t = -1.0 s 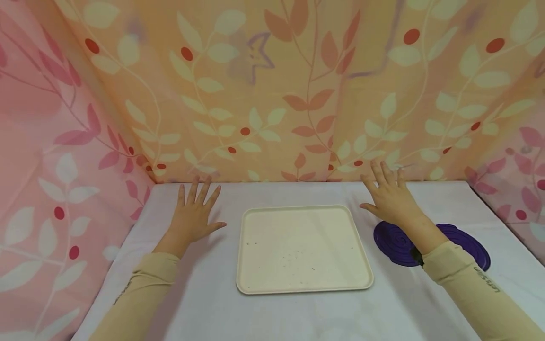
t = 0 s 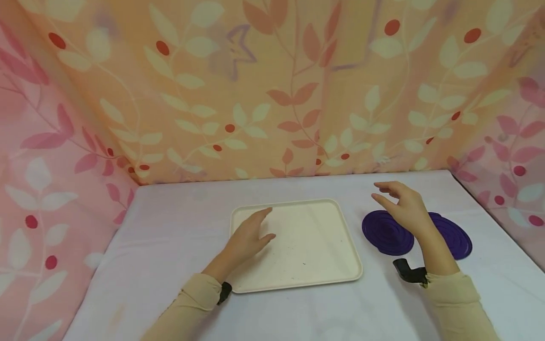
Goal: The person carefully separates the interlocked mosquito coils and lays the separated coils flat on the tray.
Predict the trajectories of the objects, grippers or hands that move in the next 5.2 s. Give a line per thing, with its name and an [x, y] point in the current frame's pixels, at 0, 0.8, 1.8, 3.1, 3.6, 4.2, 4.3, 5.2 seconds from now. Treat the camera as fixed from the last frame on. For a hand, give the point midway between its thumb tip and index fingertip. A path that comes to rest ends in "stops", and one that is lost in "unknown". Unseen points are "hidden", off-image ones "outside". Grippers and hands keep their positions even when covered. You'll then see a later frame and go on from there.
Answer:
purple double mosquito coil: [387, 232] [387, 232] [387, 232] [396, 229] [367, 226] [347, 221] [345, 221] [319, 227]
left hand: [271, 223] [353, 250] [380, 263] [382, 259] [363, 238] [335, 227] [332, 226] [306, 231]
right hand: [375, 190] [399, 206] [402, 212] [407, 211] [381, 209] [365, 218] [364, 220] [339, 228]

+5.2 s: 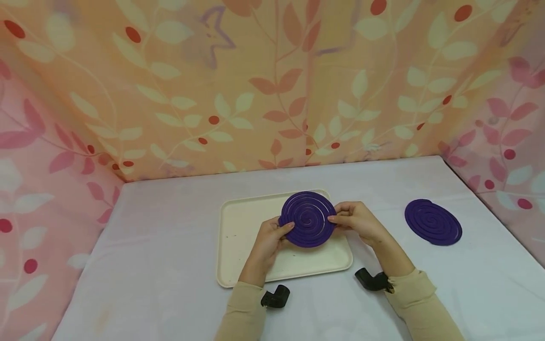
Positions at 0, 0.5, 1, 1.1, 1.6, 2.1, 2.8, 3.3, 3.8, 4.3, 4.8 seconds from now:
purple double mosquito coil: [307, 220] [295, 225] [282, 222] [279, 221] [272, 222] [273, 221] [277, 224] [282, 228] [282, 229] [280, 224] [281, 225]
left hand: [295, 224] [282, 226] [272, 222] [270, 221] [262, 223] [262, 222] [268, 224] [274, 230] [275, 234] [272, 227] [275, 228]
right hand: [328, 220] [311, 224] [298, 223] [296, 223] [288, 224] [290, 224] [287, 224] [284, 226] [287, 228] [284, 225] [283, 222]

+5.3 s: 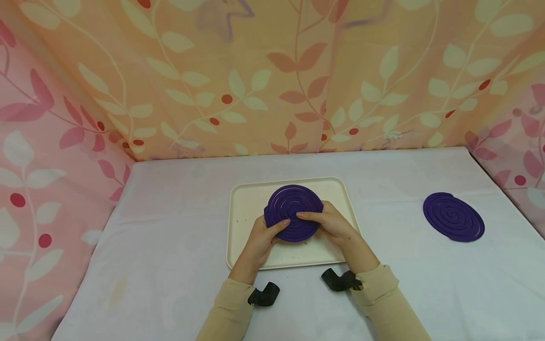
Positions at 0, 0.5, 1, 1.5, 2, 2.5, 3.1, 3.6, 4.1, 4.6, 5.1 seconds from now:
left hand: [288, 217] [288, 217] [288, 222] [288, 219] [285, 216] [282, 213] [278, 208] stops
right hand: [296, 212] [296, 211] [298, 214] [300, 212] [304, 209] [304, 204] [317, 195] stops

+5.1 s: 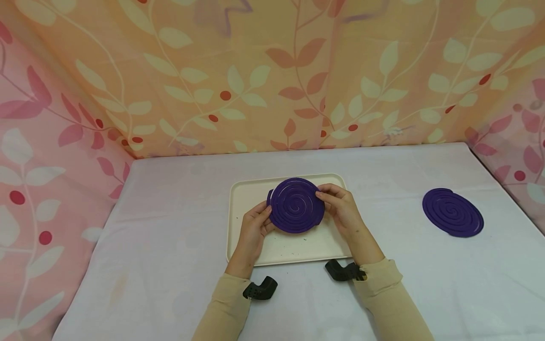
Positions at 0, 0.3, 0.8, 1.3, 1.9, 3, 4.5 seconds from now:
purple double mosquito coil: [296, 206] [300, 211] [300, 211] [302, 222] [303, 215] [304, 218] [293, 217]
right hand: [316, 192] [314, 193] [314, 194] [309, 197] [315, 190] [311, 194] [309, 201]

